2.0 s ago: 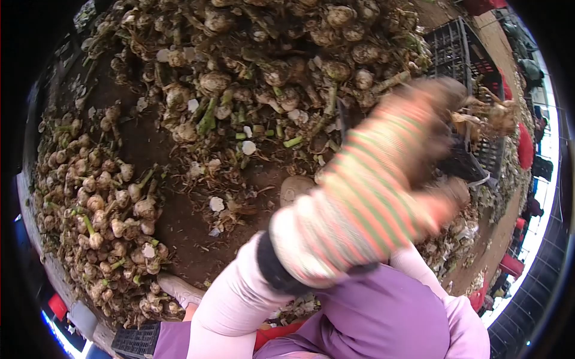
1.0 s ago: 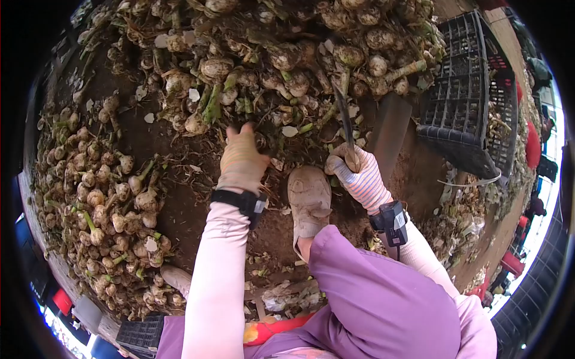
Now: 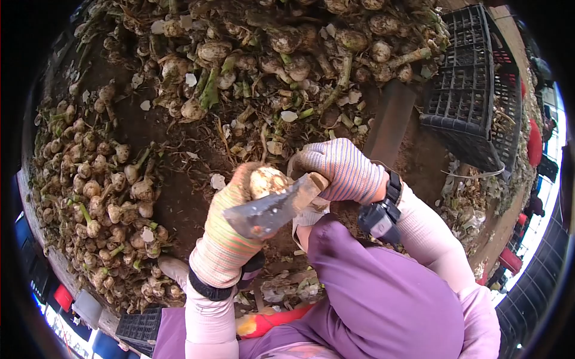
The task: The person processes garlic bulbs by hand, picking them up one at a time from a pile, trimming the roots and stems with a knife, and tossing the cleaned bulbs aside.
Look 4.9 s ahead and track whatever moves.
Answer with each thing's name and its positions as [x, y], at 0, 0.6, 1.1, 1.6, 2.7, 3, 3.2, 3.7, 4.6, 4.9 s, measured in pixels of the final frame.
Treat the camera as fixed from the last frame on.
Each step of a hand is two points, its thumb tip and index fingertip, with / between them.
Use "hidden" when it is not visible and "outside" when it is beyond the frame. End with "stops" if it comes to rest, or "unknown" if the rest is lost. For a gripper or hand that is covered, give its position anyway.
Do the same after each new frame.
curved knife with wooden handle: [277, 206] [312, 126] [308, 145] [319, 123] [332, 123] [286, 158] [254, 199] [277, 209] [304, 129] [302, 120]
garlic bulb with thin stalk: [268, 183] [206, 176] [193, 167] hidden hidden hidden hidden hidden hidden hidden
garlic bulb with thick green stalk: [214, 51] [214, 51] [214, 51] [214, 51] [229, 68] [231, 154] [238, 172] [263, 188] [131, 224] hidden
left hand: [280, 207]/[265, 169] [183, 173]/[218, 149] [168, 162]/[185, 159] [208, 66]/[207, 57] [235, 69]/[240, 60] [252, 167]/[232, 126] [247, 183]/[234, 146] [279, 213]/[261, 172] [118, 243]/[121, 250] [146, 142]/[140, 121]
right hand: [309, 186]/[300, 169] [306, 171]/[311, 163] [308, 180]/[308, 175] [313, 162]/[317, 159] [326, 157]/[330, 154] [315, 172]/[314, 154] [306, 187]/[298, 171] [303, 179]/[298, 160] [305, 171]/[304, 168] [298, 171]/[295, 165]

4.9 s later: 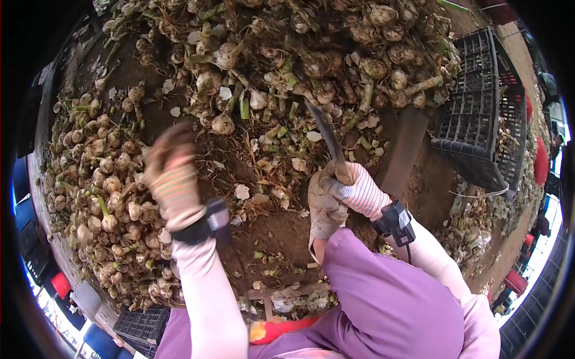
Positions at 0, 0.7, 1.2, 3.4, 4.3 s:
curved knife with wooden handle: [329, 141] [311, 159] [279, 213] [354, 154] [276, 202]
pale round garlic bulb: [223, 124] [253, 171] [282, 186] hidden hidden
muddy garlic bulb: hidden [211, 121] [211, 121] hidden [274, 181]
left hand: [183, 146]/[180, 126] [247, 179]/[254, 160] [257, 166]/[280, 173] [189, 120]/[183, 102] [247, 165]/[272, 164]
right hand: [323, 186]/[320, 181] [330, 190]/[331, 177] [323, 202]/[318, 186] [341, 164]/[344, 164] [329, 202]/[317, 179]

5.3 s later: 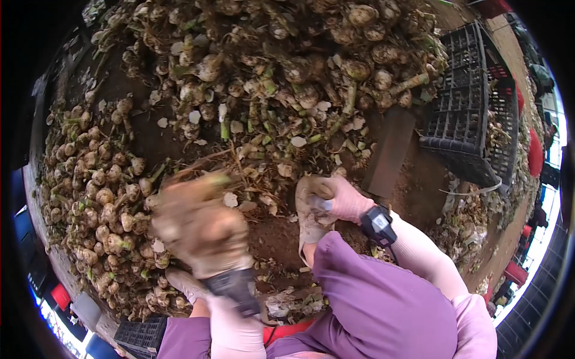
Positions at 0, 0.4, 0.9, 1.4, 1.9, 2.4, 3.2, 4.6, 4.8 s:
curved knife with wooden handle: [318, 187] [316, 159] [312, 175] [268, 209] [280, 229] [325, 155] [321, 144] [286, 239] [318, 153]
small muddy garlic bulb: [190, 131] [182, 135] [225, 179] [246, 192] [276, 206] [271, 209] hidden hidden hidden
garlic bulb with light green stalk: hidden hidden [185, 120] [185, 120] [185, 120] [185, 120] [185, 120] [274, 222] [277, 255]
left hand: [153, 219]/[158, 227] [186, 141]/[180, 123] [223, 184]/[208, 157] [254, 211]/[250, 176] [292, 220]/[273, 188] [292, 226]/[281, 183] [148, 142]/[153, 136] [295, 245]/[276, 205] [300, 277]/[288, 224]
right hand: [309, 203]/[310, 199] [315, 197]/[312, 192] [311, 199]/[312, 190] [313, 206]/[305, 190] [314, 207]/[306, 191] [327, 183]/[330, 173] [313, 190]/[311, 186] [307, 206]/[302, 188] [330, 175]/[330, 161]

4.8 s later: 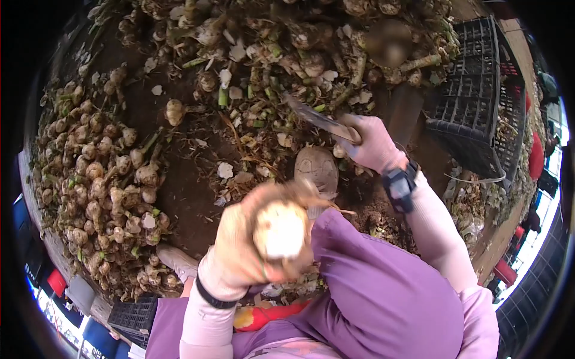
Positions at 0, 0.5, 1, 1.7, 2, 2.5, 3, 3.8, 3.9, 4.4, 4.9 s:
curved knife with wooden handle: [323, 122] [306, 146] [326, 134] [299, 135] [255, 181] [267, 191] [319, 130] [317, 134] [330, 116] [319, 125] [264, 167]
garlic bulb with light green stalk: [280, 230] [217, 155] [159, 193] hidden hidden hidden hidden hidden hidden hidden hidden
large tan garlic bulb: [174, 112] [174, 112] [174, 112] [185, 120] [217, 159] [250, 170] [263, 192] [103, 195] hidden hidden hidden
small brown garlic bulb: [208, 82] [208, 82] [208, 82] [208, 82] [208, 82] [208, 82] [208, 82] [208, 82] [208, 82] [211, 106] [244, 155]
left hand: [302, 256]/[290, 194] [213, 149]/[230, 133] [132, 201]/[165, 156] [195, 136]/[187, 114] [246, 186]/[239, 149] [281, 196]/[279, 168] [268, 225]/[276, 178] [97, 196]/[103, 155] [81, 202]/[71, 178] [214, 107]/[214, 95] [258, 171]/[254, 151]
right hand: [335, 147]/[335, 132] [318, 171]/[321, 163] [329, 154]/[331, 142] [317, 157]/[319, 148] [306, 179]/[302, 160] [307, 183]/[298, 168] [330, 155]/[330, 141] [312, 171]/[312, 168] [318, 161]/[319, 160] [318, 164]/[323, 162] [307, 173]/[302, 155]

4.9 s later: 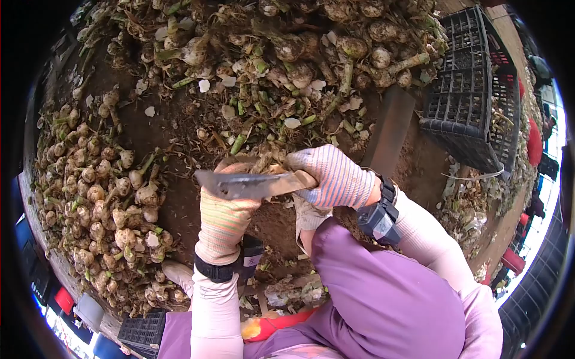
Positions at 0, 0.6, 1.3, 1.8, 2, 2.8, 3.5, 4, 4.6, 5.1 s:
curved knife with wooden handle: [257, 184] [294, 167] [257, 210] [341, 144] [336, 123] [262, 174] [313, 141] [289, 167] [319, 123] [262, 179]
small brown garlic bulb: [235, 175] [213, 184] [249, 186] [139, 209] hidden hidden hidden hidden hidden hidden
large garlic bulb with long stalk: [195, 51] [195, 51] [195, 51] [195, 51] [195, 51] [222, 153] [263, 232] [233, 205] hidden hidden
round brown garlic bulb: hidden hidden hidden hidden hidden [186, 48] [186, 48] [186, 48] [186, 48] [212, 157]
left hand: [251, 189]/[247, 169] [234, 187]/[224, 158] [263, 207]/[266, 180] [132, 225]/[146, 197] [57, 229]/[59, 196] [258, 183]/[220, 122] [288, 270]/[270, 191] [266, 170]/[259, 172] [192, 66]/[175, 56] [240, 180]/[216, 142]
right hand: [300, 187]/[293, 170] [302, 192]/[303, 187] [307, 195]/[299, 180] [329, 164]/[330, 158] [323, 161]/[324, 158] [306, 180]/[298, 165] [328, 162]/[326, 147] [293, 187]/[294, 176] [312, 165]/[312, 163] [305, 184]/[301, 167]

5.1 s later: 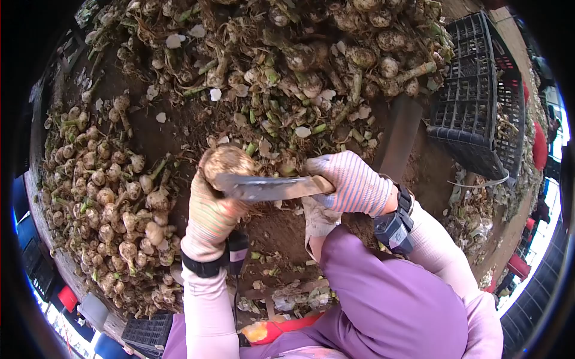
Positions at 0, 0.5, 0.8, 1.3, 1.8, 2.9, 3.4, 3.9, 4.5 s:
curved knife with wooden handle: [274, 188] [293, 222] [327, 145] [308, 158] [339, 138] [282, 184] [299, 217] [315, 148] [313, 162]
round brown garlic bulb: [227, 167] [279, 210] [257, 197] [228, 187] [220, 231] hidden hidden hidden hidden
white garlic bulb with tan stalk: hidden hidden hidden hidden hidden [252, 162] [285, 197] [236, 175] [231, 182]
left hand: [254, 189]/[230, 151] [312, 243]/[306, 206] [262, 226]/[250, 162] [224, 210]/[216, 161] [78, 244]/[72, 219] [266, 188]/[248, 151] [298, 208]/[292, 193] [242, 197]/[222, 150] [204, 174]/[226, 157]
right hand: [315, 193]/[313, 176] [322, 196]/[315, 182] [337, 175]/[337, 165] [322, 189]/[326, 181] [330, 180]/[326, 176] [325, 195]/[321, 180] [328, 194]/[318, 175] [329, 181]/[327, 171] [316, 193]/[317, 183]

